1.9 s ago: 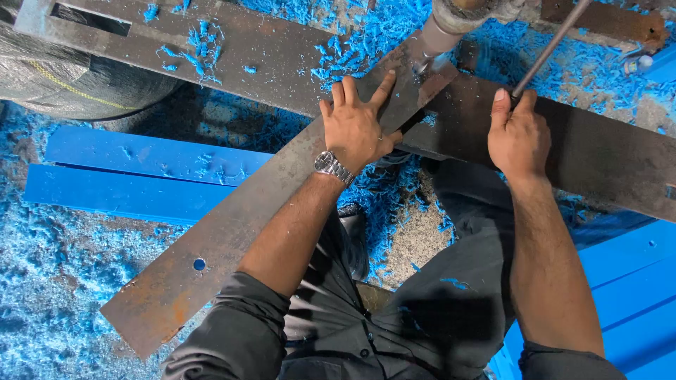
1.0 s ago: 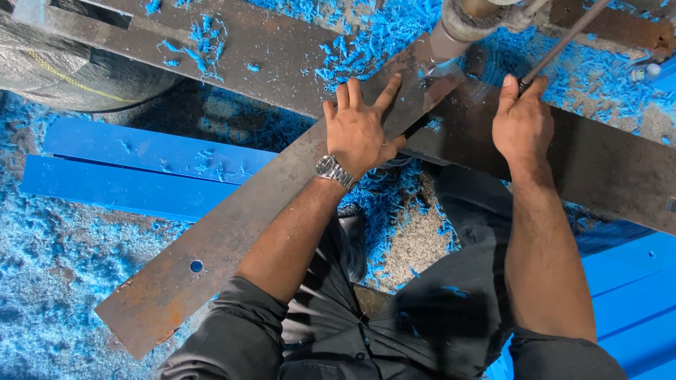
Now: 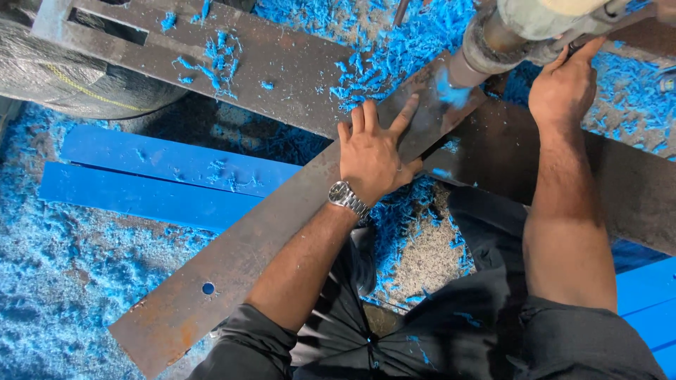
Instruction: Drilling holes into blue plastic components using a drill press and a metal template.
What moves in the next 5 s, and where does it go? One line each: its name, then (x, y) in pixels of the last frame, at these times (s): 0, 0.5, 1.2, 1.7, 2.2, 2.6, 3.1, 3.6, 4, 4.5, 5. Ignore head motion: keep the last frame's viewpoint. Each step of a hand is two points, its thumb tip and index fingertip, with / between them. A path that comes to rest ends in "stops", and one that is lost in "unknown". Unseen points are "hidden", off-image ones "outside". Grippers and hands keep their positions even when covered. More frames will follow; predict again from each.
rusty metal template with two holes: (296, 209) (289, 204) (286, 217) stops
drill press feed handle: (618, 23) (636, 45) (655, 92) (675, 52) (665, 56) (655, 59) (651, 62) (645, 67) (639, 68) (639, 70) (632, 69)
left hand: (421, 168)/(414, 94) (412, 165)/(407, 91) (414, 171)/(406, 101) (417, 177)/(409, 108) (415, 175)/(408, 106) (415, 178)/(408, 107) (416, 176)/(411, 105) (413, 179)/(409, 109) stops
right hand: (563, 54)/(606, 31) (574, 12)/outside outside/(635, 91) (643, 54)/(638, 100) (639, 74)/(620, 103) (631, 66)/(613, 85) (624, 77)/(610, 82) (622, 63)/(604, 86) (616, 68)/(603, 73) (613, 63)/(604, 72) (608, 57)/(602, 62)

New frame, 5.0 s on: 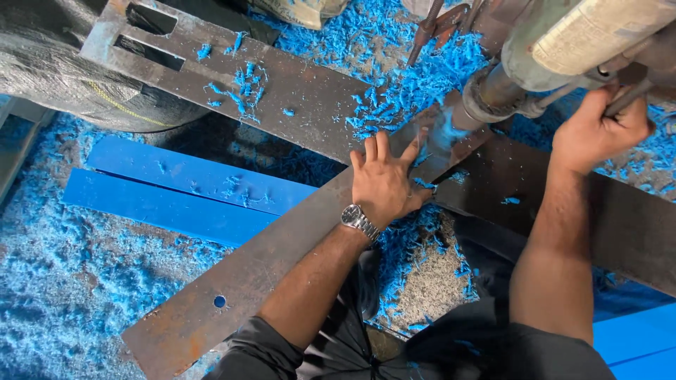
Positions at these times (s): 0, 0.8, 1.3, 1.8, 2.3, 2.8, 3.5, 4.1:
rusty metal template with two holes: (304, 232) (310, 234) (309, 233) (307, 228) (332, 272) (317, 292) (324, 287) (329, 302)
drill press feed handle: (630, 95) (627, 116) (625, 129) (544, 175) stops
left hand: (429, 196)/(423, 127) (433, 198)/(428, 128) (431, 201)/(427, 132) (442, 245)/(466, 186) (445, 379)/(502, 343) outside (414, 285)/(423, 266) outside

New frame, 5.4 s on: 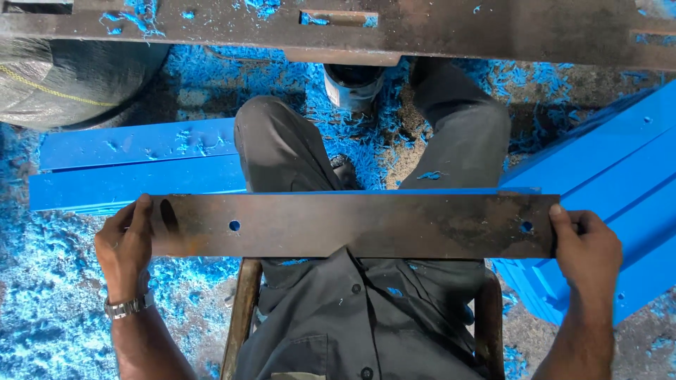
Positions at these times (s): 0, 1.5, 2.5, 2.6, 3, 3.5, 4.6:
rusty metal template with two holes: (354, 225) (307, 128) stops
blue plastic strip: (423, 191) (314, 204) (539, 266) (535, 269) (547, 281) (577, 255) (649, 219)
left hand: (144, 198)/(138, 202) (172, 195)/(190, 194) (587, 243)/(563, 221) (567, 248)/(551, 229) (550, 277)/(548, 278) (568, 267)/(563, 261) (416, 239)/(427, 224)
right hand: (554, 209)/(565, 220) (536, 197)/(525, 207) (499, 344)/(486, 343) (498, 347)/(486, 344) (486, 339)/(480, 337) (501, 334)/(490, 312) (573, 257)/(565, 258)

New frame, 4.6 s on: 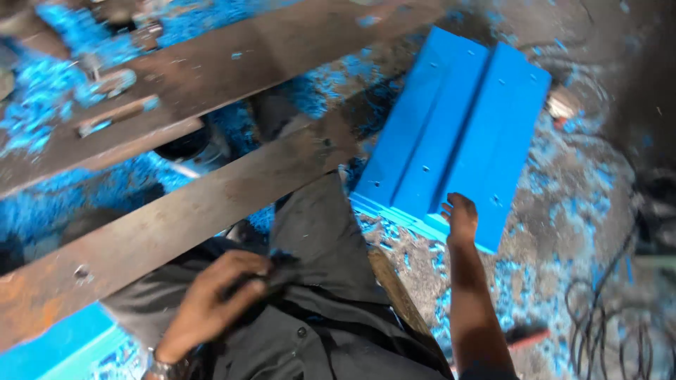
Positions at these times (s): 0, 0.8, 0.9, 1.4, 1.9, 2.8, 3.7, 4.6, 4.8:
rusty metal template with two holes: (174, 222) (263, 191) (262, 180) (265, 179) (254, 190) (227, 209) (183, 232) (211, 220) (223, 207)
blue plastic strip: (58, 346) (58, 346) (58, 346) (58, 346) outside outside (272, 264) (257, 291) (257, 291)
right hand: (453, 197)/(453, 199) (203, 236)/(202, 230) (199, 224)/(200, 220) (229, 197)/(224, 195) (228, 197)/(224, 196) (212, 203)/(215, 199) (426, 140)/(424, 140) (388, 108)/(398, 104) (392, 95)/(402, 92)

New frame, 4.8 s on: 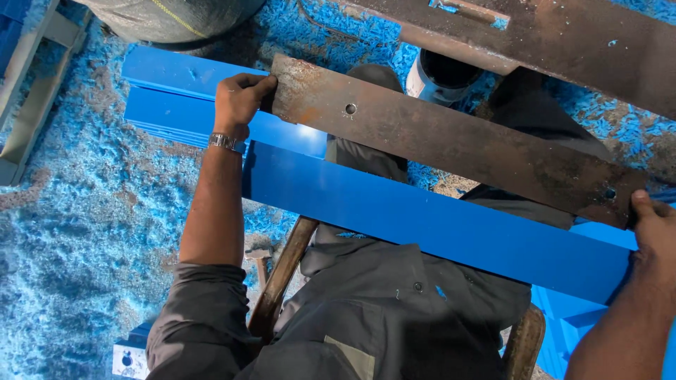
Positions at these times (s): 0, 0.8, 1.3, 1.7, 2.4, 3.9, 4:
rusty metal template with two holes: (454, 141) (450, 215) (456, 211) (453, 212) (451, 211) (401, 102) (393, 102)
blue plastic strip: (435, 223) (492, 195) (492, 193) (491, 191) (453, 178) hidden hidden
left hand: (272, 79)/(269, 83) (257, 157)/(255, 155) (260, 157)/(254, 153) (259, 156)/(252, 152) (256, 155)/(250, 153) (306, 126)/(283, 91) (378, 139)/(369, 88)

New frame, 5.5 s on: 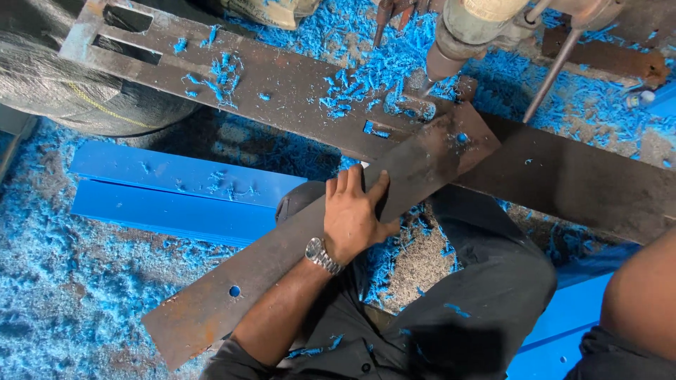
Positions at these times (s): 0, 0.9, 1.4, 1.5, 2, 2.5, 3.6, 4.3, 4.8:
rusty metal template with two holes: (317, 232) (294, 223) (293, 221) (294, 221) (294, 220) (292, 220) (291, 221) (289, 222) (293, 219)
drill press feed handle: hidden hidden hidden (598, 103) (563, 98) (552, 93) (548, 75) (542, 70) (550, 54)
left hand: (396, 228)/(388, 173) (397, 177)/(384, 118) (395, 173)/(381, 115) stops

